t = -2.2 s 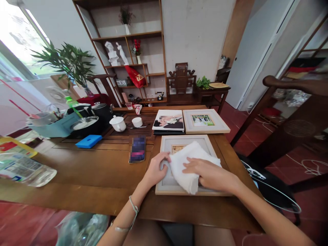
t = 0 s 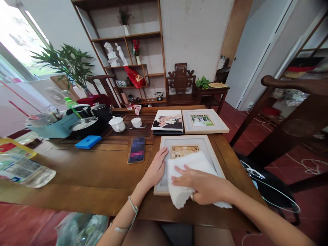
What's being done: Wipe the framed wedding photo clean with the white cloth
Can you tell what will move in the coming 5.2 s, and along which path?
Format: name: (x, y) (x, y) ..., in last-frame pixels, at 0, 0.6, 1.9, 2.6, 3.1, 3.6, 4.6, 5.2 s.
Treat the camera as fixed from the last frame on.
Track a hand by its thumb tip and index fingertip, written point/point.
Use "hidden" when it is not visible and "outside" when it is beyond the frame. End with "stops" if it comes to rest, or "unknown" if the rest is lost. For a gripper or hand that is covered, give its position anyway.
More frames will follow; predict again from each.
white cloth: (193, 176) (184, 175) (213, 181) (201, 144) (211, 183) (200, 138) (196, 153) (196, 158)
right hand: (196, 191)/(173, 184) (179, 191)/(167, 174) (202, 181)/(196, 181) (202, 155)/(187, 147) (209, 182)/(197, 184) (201, 147)/(189, 141) (195, 158)/(184, 155) (198, 167)/(186, 168)

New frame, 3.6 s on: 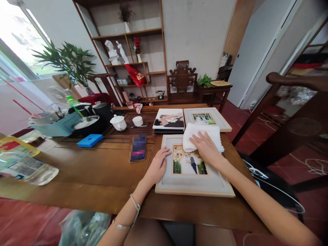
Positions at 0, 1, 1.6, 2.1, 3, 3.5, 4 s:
white cloth: (202, 137) (198, 153) (199, 157) (203, 148) (195, 151) (195, 163) (188, 146)
right hand: (203, 146)/(191, 140) (197, 157)/(186, 154) (200, 167)/(188, 167) (202, 157)/(193, 157) (193, 161)/(182, 160) (210, 167)/(190, 169) (192, 154)/(180, 151)

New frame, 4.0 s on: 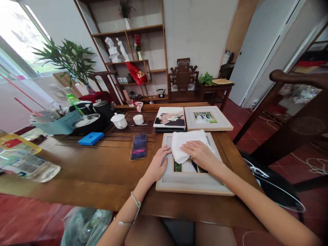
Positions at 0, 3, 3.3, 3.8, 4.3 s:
white cloth: (189, 145) (221, 198) stops
framed wedding photo with golden backdrop: (190, 159) (207, 160) (218, 156) (220, 133) (212, 121)
framed wedding photo with green garden: (205, 118) (203, 118) (216, 112) (264, 74) (277, 81)
left hand: (167, 158)/(174, 153) (181, 185)/(178, 167) (194, 172)/(191, 159) (208, 139)/(206, 135) (199, 127)/(197, 126)
right hand: (193, 153)/(181, 149) (223, 118)/(226, 118) (237, 111)/(240, 113) (311, 84)/(319, 86) outside

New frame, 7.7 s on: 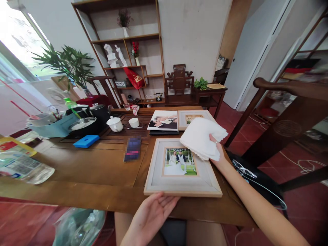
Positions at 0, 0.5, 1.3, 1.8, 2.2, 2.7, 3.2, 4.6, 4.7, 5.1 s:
white cloth: (202, 138) (204, 135) (206, 131) (192, 143) (195, 139) (188, 145) (175, 168) (170, 176) (173, 170) (177, 163)
framed wedding photo with green garden: (180, 163) (180, 164) (177, 157) stops
left hand: (165, 194)/(172, 188) (161, 154)/(160, 145) (162, 149)/(166, 144) (160, 149)/(165, 143) stops

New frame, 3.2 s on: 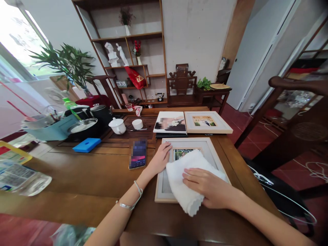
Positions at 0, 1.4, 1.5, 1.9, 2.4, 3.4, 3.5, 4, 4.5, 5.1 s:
white cloth: (193, 179) (189, 190) (191, 182) (192, 173) (198, 174) (211, 178) (206, 165) (191, 178) (210, 145) (207, 143)
right hand: (199, 194)/(183, 182) (201, 199)/(188, 195) (205, 193)/(190, 187) (200, 183)/(187, 173) unknown

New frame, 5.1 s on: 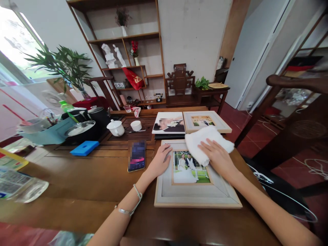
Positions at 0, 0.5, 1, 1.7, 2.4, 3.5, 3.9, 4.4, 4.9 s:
white cloth: (207, 143) (193, 167) (197, 156) (202, 151) (199, 153) (195, 159) (189, 164) (189, 158) (201, 142)
right hand: (210, 157)/(195, 151) (200, 175)/(185, 169) (205, 169)/(188, 161) (205, 165)/(192, 155) (202, 167)/(189, 157) (198, 169)/(191, 167) (189, 177)/(180, 173) (184, 170)/(177, 161) (203, 146)/(193, 144)

